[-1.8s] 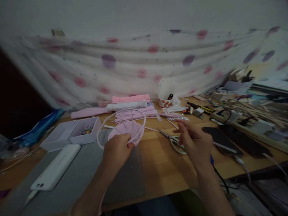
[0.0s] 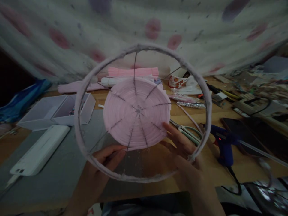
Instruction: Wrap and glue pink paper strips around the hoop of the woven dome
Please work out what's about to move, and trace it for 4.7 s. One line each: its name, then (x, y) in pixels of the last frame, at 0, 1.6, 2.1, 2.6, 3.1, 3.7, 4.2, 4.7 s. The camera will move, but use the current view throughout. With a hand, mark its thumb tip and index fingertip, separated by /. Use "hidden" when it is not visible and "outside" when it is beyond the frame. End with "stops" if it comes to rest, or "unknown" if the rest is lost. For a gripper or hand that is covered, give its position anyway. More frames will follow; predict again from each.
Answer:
pink woven dome with wire hoop: (138, 113) (139, 113) (140, 114) (140, 114) (143, 118) (147, 118) (151, 121) (152, 127)
left hand: (125, 151)/(126, 150) (128, 157)/(125, 152) (130, 157)/(125, 152) (131, 147)/(125, 147) (133, 145)/(127, 148) (131, 133)/(127, 145) (132, 134)/(131, 145) (132, 137)/(131, 149)
right hand: (169, 151)/(166, 126) (178, 147)/(168, 126) unknown

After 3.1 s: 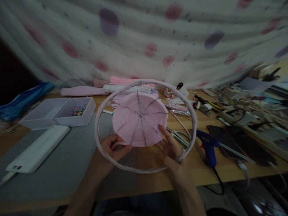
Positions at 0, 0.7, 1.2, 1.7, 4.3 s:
pink woven dome with wire hoop: (141, 121) (144, 121) (147, 124) (148, 130) (148, 127)
left hand: (131, 145)/(125, 148) (129, 134)/(125, 145) (130, 136)/(128, 146) (130, 138)/(128, 149) (133, 144)/(123, 158)
right hand: (159, 155)/(163, 128) (164, 144)/(165, 125) (172, 137)/(168, 130) unknown

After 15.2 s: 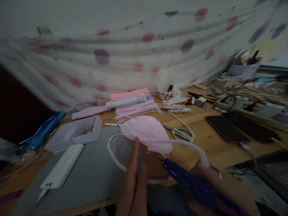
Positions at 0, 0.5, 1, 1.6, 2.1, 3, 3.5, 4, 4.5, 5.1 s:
pink woven dome with wire hoop: (145, 137) (143, 138) (145, 139) (146, 138) (145, 137) (141, 139) (138, 139) (139, 140) (138, 141) (137, 142)
blue hot glue gun: (198, 188) (208, 151) (213, 135) stops
left hand: (144, 161)/(135, 141) (142, 156)/(133, 143) (147, 161)/(137, 145) (146, 161)/(128, 146) (144, 162)/(138, 161) (142, 164)/(133, 157) (132, 165)/(131, 159) (128, 159)/(133, 156) (129, 164)/(130, 156) (123, 170)/(128, 158)

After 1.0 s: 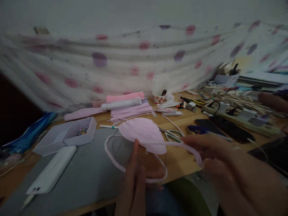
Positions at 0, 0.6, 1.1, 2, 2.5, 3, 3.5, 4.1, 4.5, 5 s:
pink woven dome with wire hoop: (140, 139) (141, 138) (140, 137) (137, 139) (133, 139) (134, 141) (133, 141) stops
left hand: (141, 159)/(132, 145) (141, 159)/(124, 146) (139, 160)/(133, 160) (136, 163)/(128, 157) (127, 164)/(126, 159) (124, 157)/(128, 155) (125, 162)/(125, 155) (118, 168)/(123, 157) (118, 171)/(119, 160) (120, 169)/(121, 159)

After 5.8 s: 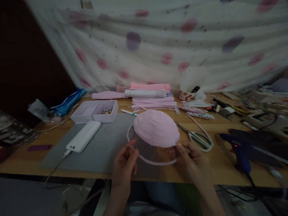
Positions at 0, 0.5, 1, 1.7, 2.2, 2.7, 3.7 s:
pink woven dome with wire hoop: (156, 131) (153, 125) (152, 125) (154, 124) (155, 120) (156, 119) (153, 116)
left hand: (138, 149)/(136, 146) (152, 151)/(157, 154) (146, 149)/(146, 151) (145, 145)/(147, 149) (147, 139)/(150, 145) (148, 136)/(153, 142) (144, 132)/(144, 137)
right hand: (176, 144)/(174, 147) (171, 138)/(170, 143) (164, 143)/(165, 143) (172, 141)/(166, 141) (177, 139)/(170, 136) (176, 135)/(172, 133) (170, 130)/(167, 128)

